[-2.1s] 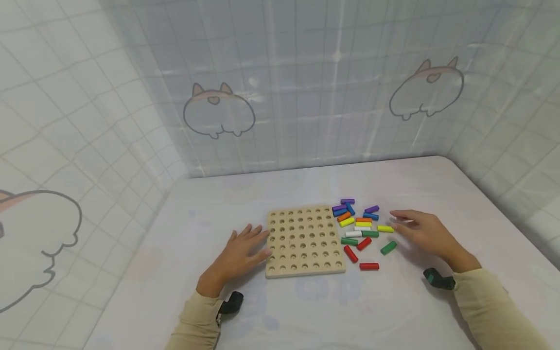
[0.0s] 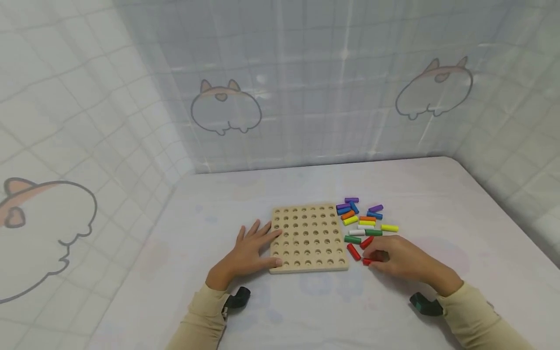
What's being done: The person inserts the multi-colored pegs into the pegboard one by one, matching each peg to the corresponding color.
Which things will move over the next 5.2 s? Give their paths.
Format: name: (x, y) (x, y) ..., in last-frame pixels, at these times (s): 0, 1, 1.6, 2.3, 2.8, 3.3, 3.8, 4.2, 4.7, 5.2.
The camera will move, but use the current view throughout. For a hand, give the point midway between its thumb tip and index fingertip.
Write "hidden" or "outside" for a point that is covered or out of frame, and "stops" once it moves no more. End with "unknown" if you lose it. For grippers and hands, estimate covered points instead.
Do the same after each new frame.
red peg: (370, 261) (366, 229) (354, 208) (337, 201) (334, 202) stops
right hand: (360, 266) (358, 227) (347, 205) (330, 199) (328, 200) stops

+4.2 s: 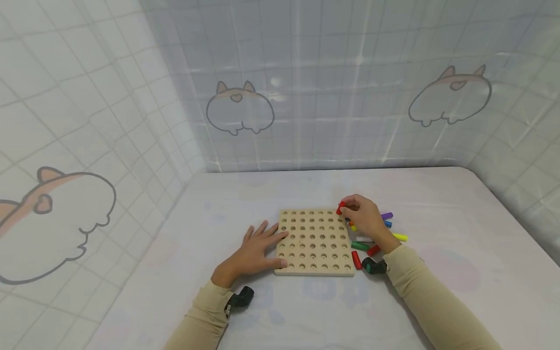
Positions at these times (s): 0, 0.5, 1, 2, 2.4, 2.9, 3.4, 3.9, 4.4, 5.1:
right hand: (334, 206) (334, 206) (334, 206) (341, 211) (351, 223) (360, 230) (368, 239) (369, 249) (368, 253) (371, 245)

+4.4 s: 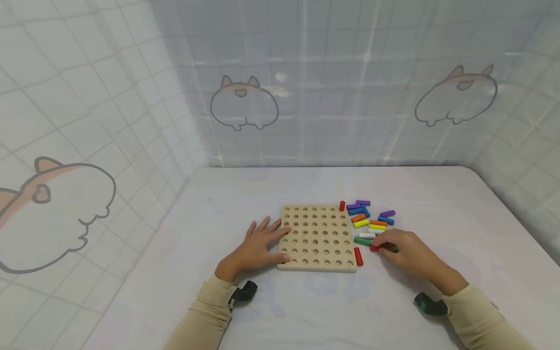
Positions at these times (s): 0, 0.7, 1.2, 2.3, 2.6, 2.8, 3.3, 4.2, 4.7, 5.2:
red peg: (376, 247) (378, 241) (374, 232) (365, 215) (362, 209) (359, 205) (350, 195) (337, 193) (334, 197) (334, 201)
right hand: (370, 253) (373, 244) (366, 232) (356, 210) (355, 204) (352, 201) (345, 190) (329, 189) (326, 194) (325, 199)

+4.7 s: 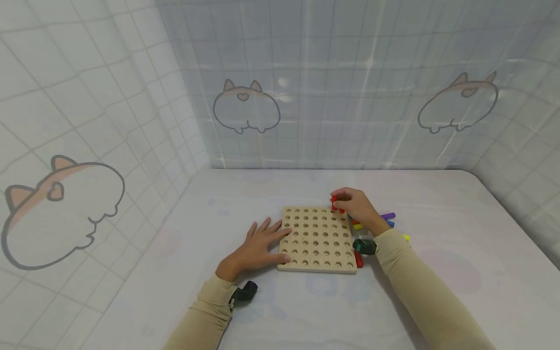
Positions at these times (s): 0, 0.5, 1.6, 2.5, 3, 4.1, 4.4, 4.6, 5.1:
right hand: (326, 200) (324, 204) (334, 199) (352, 228) (356, 245) (348, 263) stops

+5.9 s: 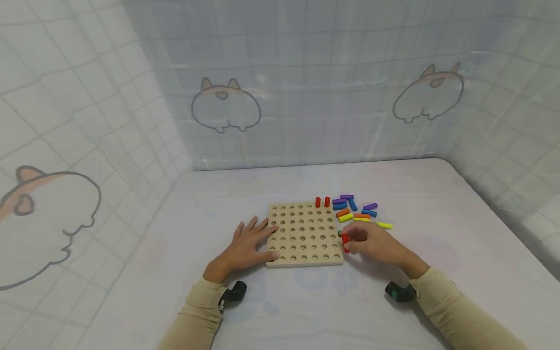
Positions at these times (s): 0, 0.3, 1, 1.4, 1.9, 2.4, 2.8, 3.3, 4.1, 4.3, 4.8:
red peg: (346, 243) (346, 235) (340, 213) (337, 202) (333, 195) (330, 189) (324, 188) (319, 188) (307, 196) (306, 199) (306, 202)
right hand: (337, 243) (337, 234) (332, 211) (329, 199) (326, 191) (324, 185) (319, 183) (313, 183) (300, 193) (299, 196) (298, 198)

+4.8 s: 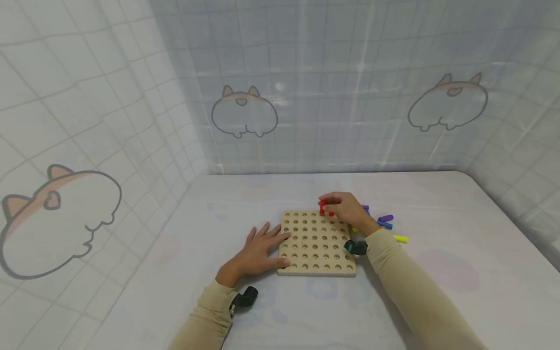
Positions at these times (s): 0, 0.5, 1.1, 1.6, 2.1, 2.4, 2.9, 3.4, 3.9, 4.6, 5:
right hand: (314, 203) (314, 206) (314, 207) (321, 199) (343, 201) (355, 208) (371, 223) (383, 239) (383, 252) (385, 256) (384, 258)

